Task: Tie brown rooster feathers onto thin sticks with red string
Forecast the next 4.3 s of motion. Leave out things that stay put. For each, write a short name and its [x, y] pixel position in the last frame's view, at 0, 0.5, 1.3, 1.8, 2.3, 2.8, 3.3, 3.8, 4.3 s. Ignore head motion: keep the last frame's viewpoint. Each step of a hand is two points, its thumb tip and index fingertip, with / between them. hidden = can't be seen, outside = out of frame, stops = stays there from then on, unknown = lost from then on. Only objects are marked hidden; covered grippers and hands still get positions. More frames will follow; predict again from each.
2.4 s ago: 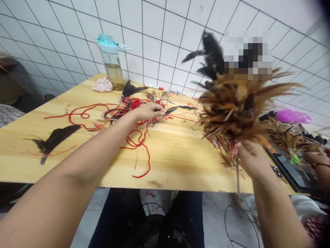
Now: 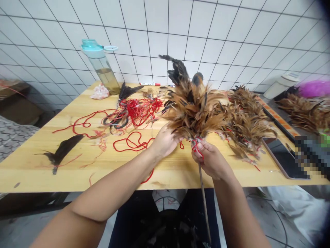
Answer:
brown feather duster on a thin stick: [192, 114] [195, 115] [193, 118] [193, 118] [198, 119] [196, 123] [206, 122] [211, 115] [190, 113]
right hand: [195, 142]/[198, 151] [195, 142]/[198, 149] [190, 144]/[194, 152] [191, 145]/[193, 154] [195, 149]/[198, 161] [196, 156]/[197, 163] [206, 161]/[207, 171] [204, 146]/[208, 153] [191, 144]/[192, 139]

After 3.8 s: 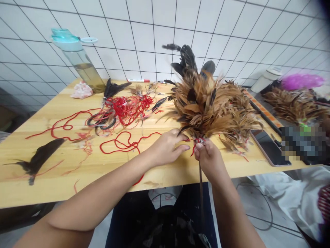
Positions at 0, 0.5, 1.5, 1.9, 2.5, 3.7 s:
brown feather duster on a thin stick: [200, 110] [179, 109] [179, 110] [178, 107] [181, 105] [194, 102]
long red string: [125, 143] [116, 145] [122, 145] stops
left hand: [189, 146]/[190, 143] [187, 139]/[187, 140] [187, 137]/[183, 145] [184, 141]/[181, 149] [182, 137]/[175, 144] [180, 137]/[181, 139]
right hand: [194, 141]/[198, 148] [182, 141]/[183, 136] [182, 150]/[180, 143] [184, 144]/[180, 145] [180, 138]/[177, 145] [186, 129]/[191, 136]

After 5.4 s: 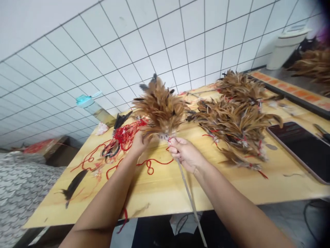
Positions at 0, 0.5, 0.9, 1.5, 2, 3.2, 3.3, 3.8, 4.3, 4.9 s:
brown feather duster on a thin stick: [161, 114] [147, 125] [143, 128] [138, 130] [152, 123] [142, 123] [141, 123] [142, 124] [157, 115] [159, 114]
long red string: [148, 165] [105, 174] [103, 175] [104, 175] [102, 176] [94, 181] [92, 182] [97, 181] [96, 180] [93, 180]
left hand: [150, 131]/[151, 129] [154, 153]/[156, 152] [153, 149]/[156, 150] [151, 153]/[154, 153] [140, 142]/[138, 134] [152, 144]/[153, 153] [150, 144]/[151, 154] [152, 144]/[152, 153] [154, 150]/[153, 153] [147, 146]/[146, 151]
right hand: [167, 137]/[172, 144] [156, 145]/[165, 150] [153, 149]/[162, 156] [150, 156]/[161, 164] [155, 147]/[165, 152] [155, 149]/[160, 156] [154, 147]/[159, 155] [150, 151]/[157, 154] [163, 142]/[168, 148] [170, 142]/[172, 148]

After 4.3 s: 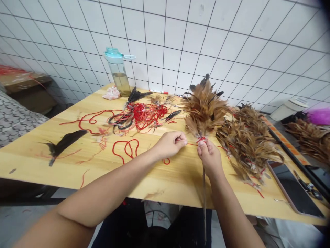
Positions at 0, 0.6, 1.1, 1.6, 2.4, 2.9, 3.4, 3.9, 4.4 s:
brown feather duster on a thin stick: [204, 114] [201, 114] [183, 117] [179, 128] [188, 200] [251, 96] [209, 104] [216, 107] [207, 110]
long red string: [127, 150] [128, 149] [124, 150] [119, 149] [141, 136] [136, 147] [125, 152] [128, 153] [128, 150]
left hand: [188, 143]/[184, 146] [183, 137]/[181, 141] [184, 136]/[181, 141] [182, 136]/[178, 137] [164, 119]/[161, 119] [166, 139]/[165, 141] [196, 150]/[203, 140] [196, 153]/[193, 159] [182, 128]/[177, 141]
right hand: [199, 140]/[198, 146] [200, 142]/[198, 148] [191, 147]/[192, 149] [187, 158]/[191, 161] [242, 211]/[247, 222] [247, 138]/[242, 148] [208, 143]/[209, 153] [210, 139]/[210, 148] [203, 140]/[202, 150]

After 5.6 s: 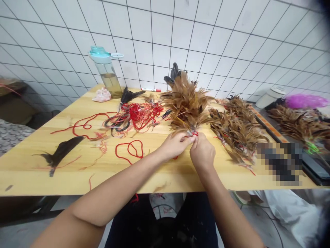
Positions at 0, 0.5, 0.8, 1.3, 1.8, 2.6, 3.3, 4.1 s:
brown feather duster on a thin stick: [188, 107] [178, 109] [177, 110] [184, 110] [186, 110] [177, 114] [179, 113] [188, 115]
left hand: [194, 137]/[195, 139] [189, 133]/[185, 141] [186, 131]/[182, 140] [189, 131]/[184, 140] [190, 131]/[186, 138] [189, 132]/[186, 135] [189, 131]/[186, 139] [185, 134]/[184, 135]
right hand: [194, 137]/[193, 139] [188, 139]/[186, 142] [183, 143]/[182, 140] [186, 137]/[182, 140] [185, 133]/[187, 143] [185, 140]/[186, 138] [188, 132]/[185, 143] [189, 133]/[192, 138]

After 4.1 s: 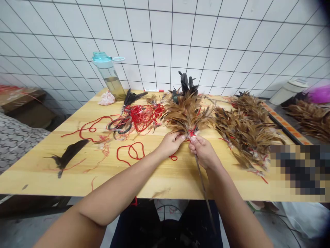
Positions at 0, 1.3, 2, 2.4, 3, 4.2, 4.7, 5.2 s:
brown feather duster on a thin stick: [188, 117] [184, 122] [175, 125] [175, 124] [175, 125] [187, 112] hidden hidden
long red string: [132, 152] [142, 154] stops
small tuft of brown feathers: hidden hidden [164, 118] [163, 116] [135, 103] [212, 121] [241, 139] [192, 124]
left hand: [186, 137]/[185, 138] [170, 119]/[170, 118] [168, 117]/[167, 118] [164, 115]/[163, 116] [140, 100]/[140, 108] [225, 127]/[214, 126] [250, 143]/[241, 142] [202, 126]/[192, 125]
right hand: [188, 136]/[192, 141] [190, 141]/[188, 144] [182, 145]/[181, 148] [183, 145]/[181, 147] [184, 144]/[182, 149] [188, 136]/[185, 135] unknown

